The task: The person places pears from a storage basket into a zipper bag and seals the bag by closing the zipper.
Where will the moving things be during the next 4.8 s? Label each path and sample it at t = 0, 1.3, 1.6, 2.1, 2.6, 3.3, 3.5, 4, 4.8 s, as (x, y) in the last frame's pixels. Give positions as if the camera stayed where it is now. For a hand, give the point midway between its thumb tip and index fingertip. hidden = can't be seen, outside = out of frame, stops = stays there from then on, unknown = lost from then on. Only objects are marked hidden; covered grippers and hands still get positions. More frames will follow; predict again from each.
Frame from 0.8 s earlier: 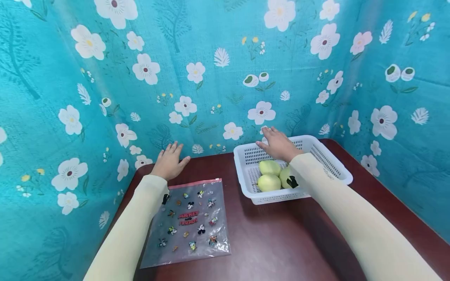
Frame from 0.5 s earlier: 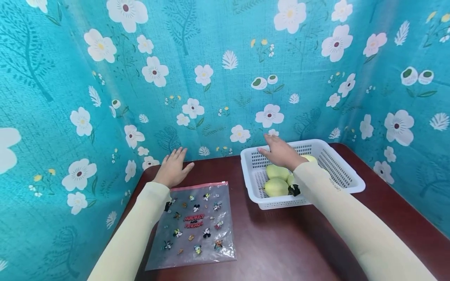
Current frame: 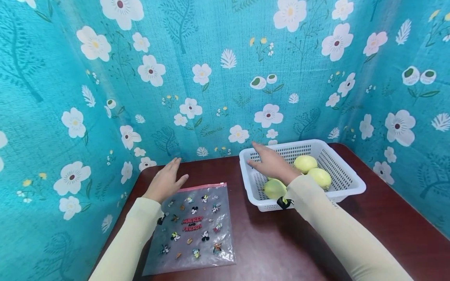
clear cartoon-print zipper bag with red zip: (191, 228) (191, 228) (194, 225) (194, 225) (193, 223) (189, 224) (186, 227) (180, 223) (187, 193)
left hand: (186, 168) (169, 196) (171, 199) (172, 206) (175, 201) (165, 189) (161, 188) (152, 184) (143, 167)
right hand: (254, 151) (221, 192) (217, 201) (223, 209) (223, 206) (228, 194) (224, 193) (213, 187) (215, 160)

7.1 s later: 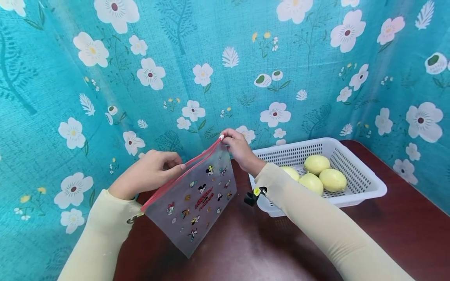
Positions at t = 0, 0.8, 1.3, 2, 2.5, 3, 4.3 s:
clear cartoon-print zipper bag with red zip: (195, 199) (192, 194) (185, 194) (196, 192) (199, 188) (204, 194) (215, 183)
left hand: (188, 172) (185, 158) (186, 155) (191, 161) (173, 155) (186, 157) (195, 157)
right hand: (224, 139) (204, 152) (201, 162) (214, 182) (231, 180) (239, 179) (250, 163)

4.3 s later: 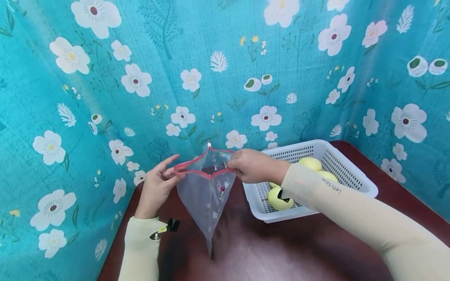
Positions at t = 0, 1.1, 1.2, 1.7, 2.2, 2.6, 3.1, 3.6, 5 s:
clear cartoon-print zipper bag with red zip: (207, 192) (211, 194) (211, 193) (211, 193) (212, 194) (214, 195) (215, 200) (214, 204) (212, 204)
left hand: (185, 165) (189, 172) (189, 171) (190, 170) (192, 171) (196, 173) stops
right hand: (243, 170) (247, 169) (246, 169) (243, 166) (246, 165) (249, 161) (257, 159) (257, 172) (265, 199)

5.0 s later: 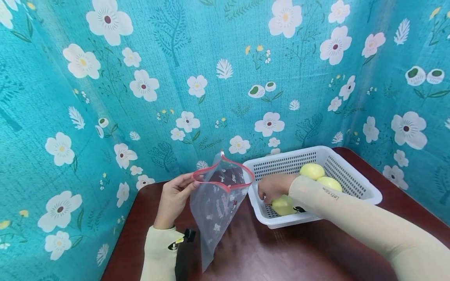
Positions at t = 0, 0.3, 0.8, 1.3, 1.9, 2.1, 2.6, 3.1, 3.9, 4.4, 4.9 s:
yellow-green pear: (284, 205) (284, 205) (284, 205) (290, 206) (292, 205) (291, 205) (289, 203) (281, 199) (277, 194) (276, 185) (268, 173)
left hand: (203, 179) (202, 179) (208, 180) (216, 183) (216, 182) (216, 182) (214, 183) (216, 183) (217, 184) (217, 185) (222, 185)
right hand: (269, 203) (273, 203) (278, 214) (281, 209) (286, 214) (283, 213) (286, 210) (280, 203) (276, 197) (275, 188) (267, 174)

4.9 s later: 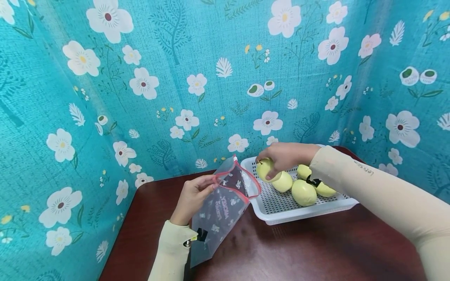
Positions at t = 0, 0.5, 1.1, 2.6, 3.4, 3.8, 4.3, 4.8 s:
yellow-green pear: (267, 170) (256, 173) (252, 185) (244, 197) (241, 208) (240, 210) (210, 217) (214, 214)
left hand: (222, 183) (223, 183) (229, 184) (234, 185) (232, 184) (230, 184) (229, 182) (222, 180)
right hand: (266, 171) (254, 174) (251, 185) (245, 195) (242, 208) (245, 207) (247, 208) (251, 199)

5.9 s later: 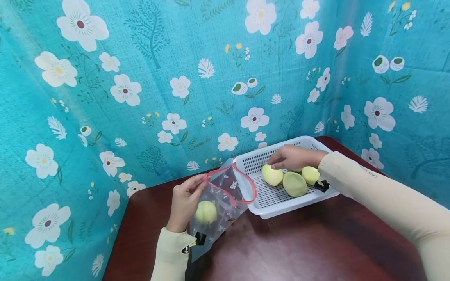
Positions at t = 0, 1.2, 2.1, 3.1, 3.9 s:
yellow-green pear: (295, 184) (295, 184) hidden (286, 176) (283, 174)
right hand: (274, 168) (290, 172) unknown

